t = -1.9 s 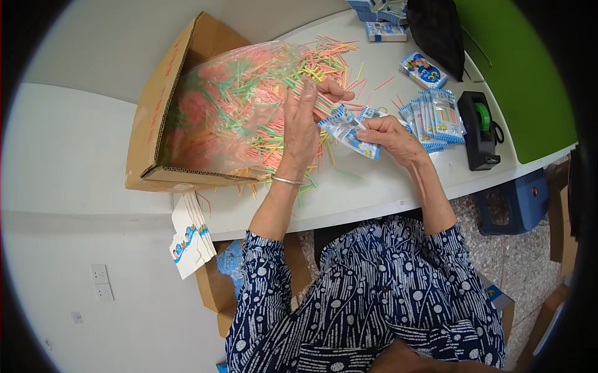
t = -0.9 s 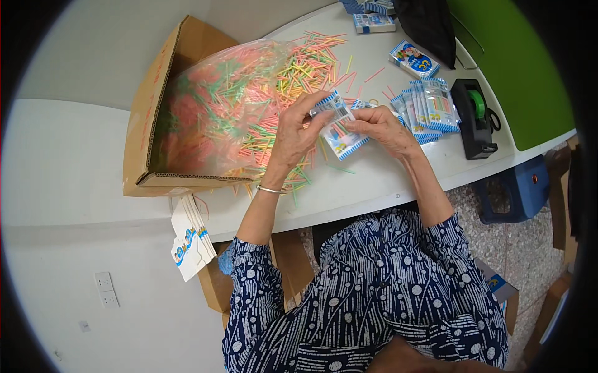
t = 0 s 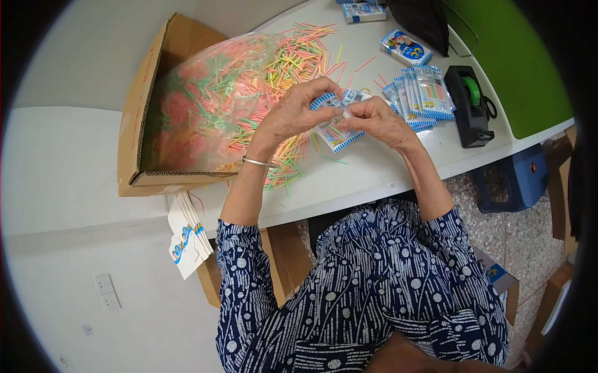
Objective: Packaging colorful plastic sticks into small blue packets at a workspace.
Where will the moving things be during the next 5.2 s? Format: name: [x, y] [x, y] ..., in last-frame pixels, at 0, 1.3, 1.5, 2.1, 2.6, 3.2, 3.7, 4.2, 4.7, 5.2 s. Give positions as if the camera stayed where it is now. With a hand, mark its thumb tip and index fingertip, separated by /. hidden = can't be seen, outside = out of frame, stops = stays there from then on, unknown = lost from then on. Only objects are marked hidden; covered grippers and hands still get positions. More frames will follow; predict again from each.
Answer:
small blue packet: [335, 124] [426, 87] [422, 85] [424, 87] hidden hidden hidden hidden hidden hidden
stack of filled blue packets: [420, 97] [420, 97] [420, 97] [422, 95] [427, 94] [413, 107] [383, 126] [374, 148] [369, 141] [352, 142]
left hand: [337, 113]/[337, 99] [404, 101]/[394, 98] [406, 109]/[389, 102] [419, 84]/[418, 87] [429, 91]/[424, 87] [410, 105]/[397, 90] [375, 134]/[359, 113] [368, 154]/[356, 134] [362, 148]/[350, 127] [354, 152]/[332, 127]
right hand: [342, 127]/[339, 126] [433, 97]/[438, 88] [428, 99]/[432, 94] [430, 104]/[433, 92] [427, 117]/[431, 98] [442, 111]/[451, 96] [426, 113]/[444, 92] [428, 123]/[438, 105] [399, 118]/[393, 112] [365, 135]/[361, 115]

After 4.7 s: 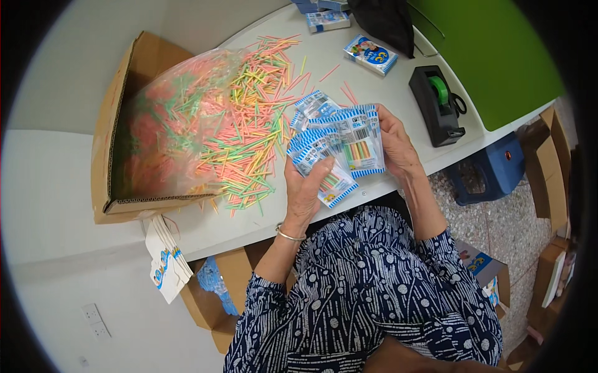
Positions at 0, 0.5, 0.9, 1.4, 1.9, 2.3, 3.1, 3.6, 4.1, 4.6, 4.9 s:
stack of filled blue packets: [335, 152] [320, 153] [319, 155] [310, 155] [318, 156] [324, 151] [319, 155] [313, 168] [329, 169] [202, 276] [211, 311]
left hand: [329, 160]/[316, 139] [322, 164]/[298, 141] [313, 166]/[286, 145] [292, 167]/[279, 152] [315, 165]/[296, 141] [323, 158]/[303, 129] [315, 165]/[283, 120] [324, 184]/[300, 135] [330, 177]/[331, 155] [193, 275]/[179, 270] [204, 307]/[197, 308]
right hand: [365, 125]/[359, 120] [332, 146]/[327, 126] [337, 141]/[331, 120] [339, 135]/[334, 119] [348, 126]/[330, 123] [333, 149]/[323, 125] [321, 196]/[310, 125] [318, 200]/[309, 128] [328, 195]/[320, 123] [334, 179]/[318, 119] [336, 167]/[323, 112]

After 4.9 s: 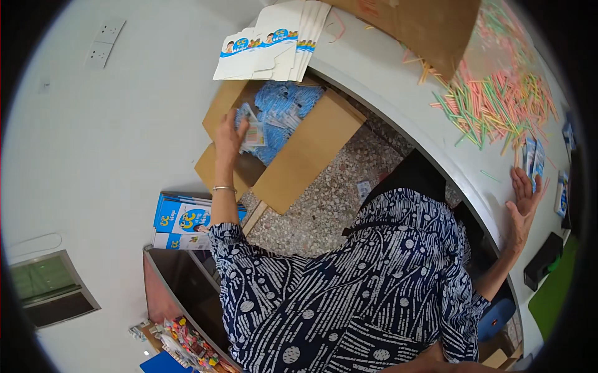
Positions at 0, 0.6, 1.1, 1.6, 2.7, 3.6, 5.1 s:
stack of filled blue packets: [249, 129] [284, 118] [283, 116] hidden hidden hidden hidden
small blue packet: hidden hidden hidden hidden [525, 153] [530, 174] [531, 143]
left hand: [248, 118]/[239, 111] [304, 123]/[299, 112] [309, 121]/[302, 103] [298, 119]/[291, 101] [536, 156]/[538, 145] [539, 175]/[544, 171] [510, 91]/[507, 84]
right hand: [509, 201]/[535, 170] [519, 200]/[538, 172] [520, 197]/[537, 172] [534, 203]/[554, 191] [535, 179]/[542, 174] [541, 194]/[548, 191] [540, 163]/[532, 156]

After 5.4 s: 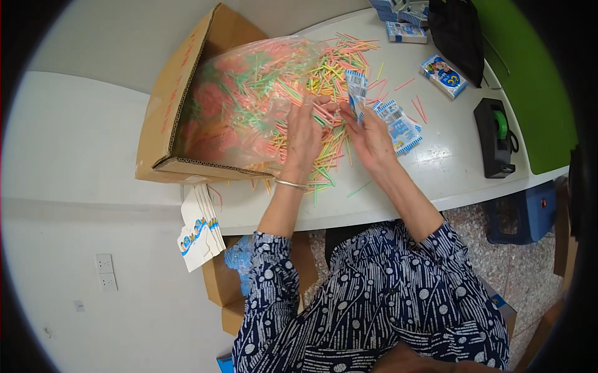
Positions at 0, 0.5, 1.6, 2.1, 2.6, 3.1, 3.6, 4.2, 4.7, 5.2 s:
small blue packet: [356, 95] [355, 95] [346, 109] [351, 133] [354, 140] [356, 147] [354, 139] [366, 148] [441, 143] [445, 145]
bunch of colorful plastic sticks: [310, 105] [328, 115] [296, 98] [304, 95] [317, 104] [324, 116] [355, 145] [369, 153] [443, 147] [446, 145]
left hand: [310, 95]/[325, 97] [336, 106]/[340, 105] [302, 95]/[308, 96] [307, 84]/[324, 82] [325, 101]/[341, 91] [330, 113]/[343, 102] [350, 133]/[343, 109] [369, 137]/[360, 116] [369, 138]/[360, 119] [369, 137]/[362, 125]
right hand: [361, 104]/[349, 103] [353, 104]/[344, 101] [356, 113]/[351, 115] [361, 136]/[356, 141] [364, 139]/[358, 144] [364, 145]/[356, 147] [367, 140]/[357, 140] [370, 155]/[363, 150] [444, 148]/[450, 142] [407, 127]/[413, 117]

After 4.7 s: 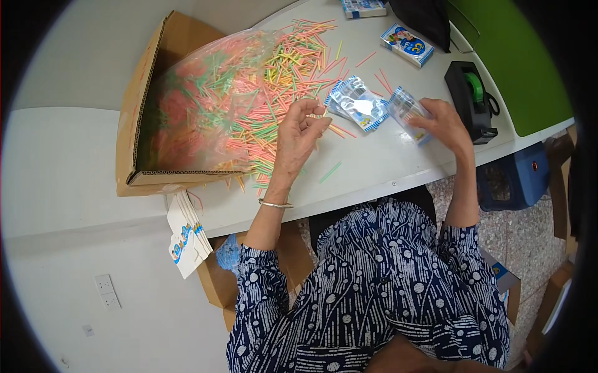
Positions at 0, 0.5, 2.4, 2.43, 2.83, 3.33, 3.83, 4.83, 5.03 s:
small blue packet: [361, 103] [359, 102] [335, 141] [335, 141] [336, 135] [316, 86] [317, 83] [327, 134] [329, 132]
bunch of colorful plastic sticks: hidden hidden hidden hidden [257, 128] [269, 99] [291, 101] [287, 104] [318, 128]
left hand: [328, 122]/[317, 104] [329, 121]/[321, 109] [267, 167]/[275, 150] [268, 167]/[275, 150] [273, 153]/[275, 140] [270, 87]/[283, 88] [295, 90]/[306, 87] [297, 94]/[322, 97] [305, 103]/[319, 95]
right hand: [413, 119]/[420, 113] [371, 103]/[377, 93] [348, 133]/[358, 135] [349, 134]/[358, 135] [349, 128]/[352, 133] [323, 91]/[313, 90] [319, 87]/[312, 85] [333, 132]/[331, 137] [336, 129]/[334, 135]

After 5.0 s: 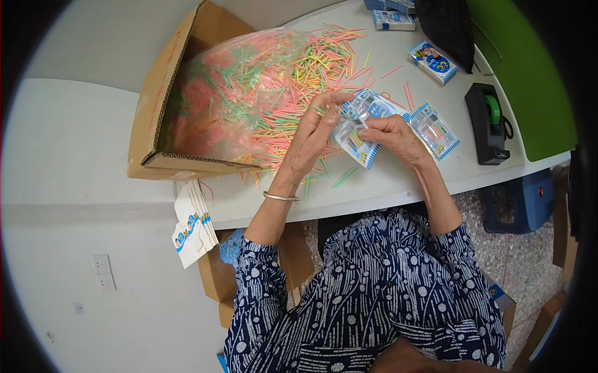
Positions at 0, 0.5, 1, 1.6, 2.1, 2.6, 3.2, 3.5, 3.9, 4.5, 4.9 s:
small blue packet: [355, 136] [364, 109] [367, 110] [353, 131] [352, 137] [351, 133] [369, 143] [372, 146] [433, 131] [439, 131] [439, 131]
small blue packet: [379, 106] [379, 106] [379, 106] [379, 106] [379, 106] [379, 106] [379, 106] [379, 106] [379, 106] [372, 110] [368, 111]
bunch of colorful plastic sticks: [344, 131] [366, 115] [369, 115] [356, 134] [354, 140] [356, 139] [371, 151] [372, 153] [436, 136] [440, 132] [440, 132]
few green plastic sticks: [345, 176] [345, 176] [329, 143] [300, 89] [346, 129] hidden hidden hidden hidden hidden hidden
left hand: [337, 105]/[350, 99] [337, 165]/[335, 150] [331, 166]/[335, 155] [306, 89]/[292, 70] [334, 112]/[334, 104] [348, 124]/[338, 102] [368, 135]/[364, 111] [373, 138]/[367, 113] [367, 133]/[356, 110] [353, 129]/[346, 116] [354, 111]/[355, 105]
right hand: [360, 134]/[357, 140] [376, 113]/[369, 113] [379, 112]/[370, 108] [366, 127]/[363, 134] [361, 132]/[353, 130] [359, 134]/[354, 136] [371, 151]/[371, 154] [376, 146]/[375, 153] [432, 133]/[439, 132] [386, 112]/[387, 101] [380, 120]/[384, 106]

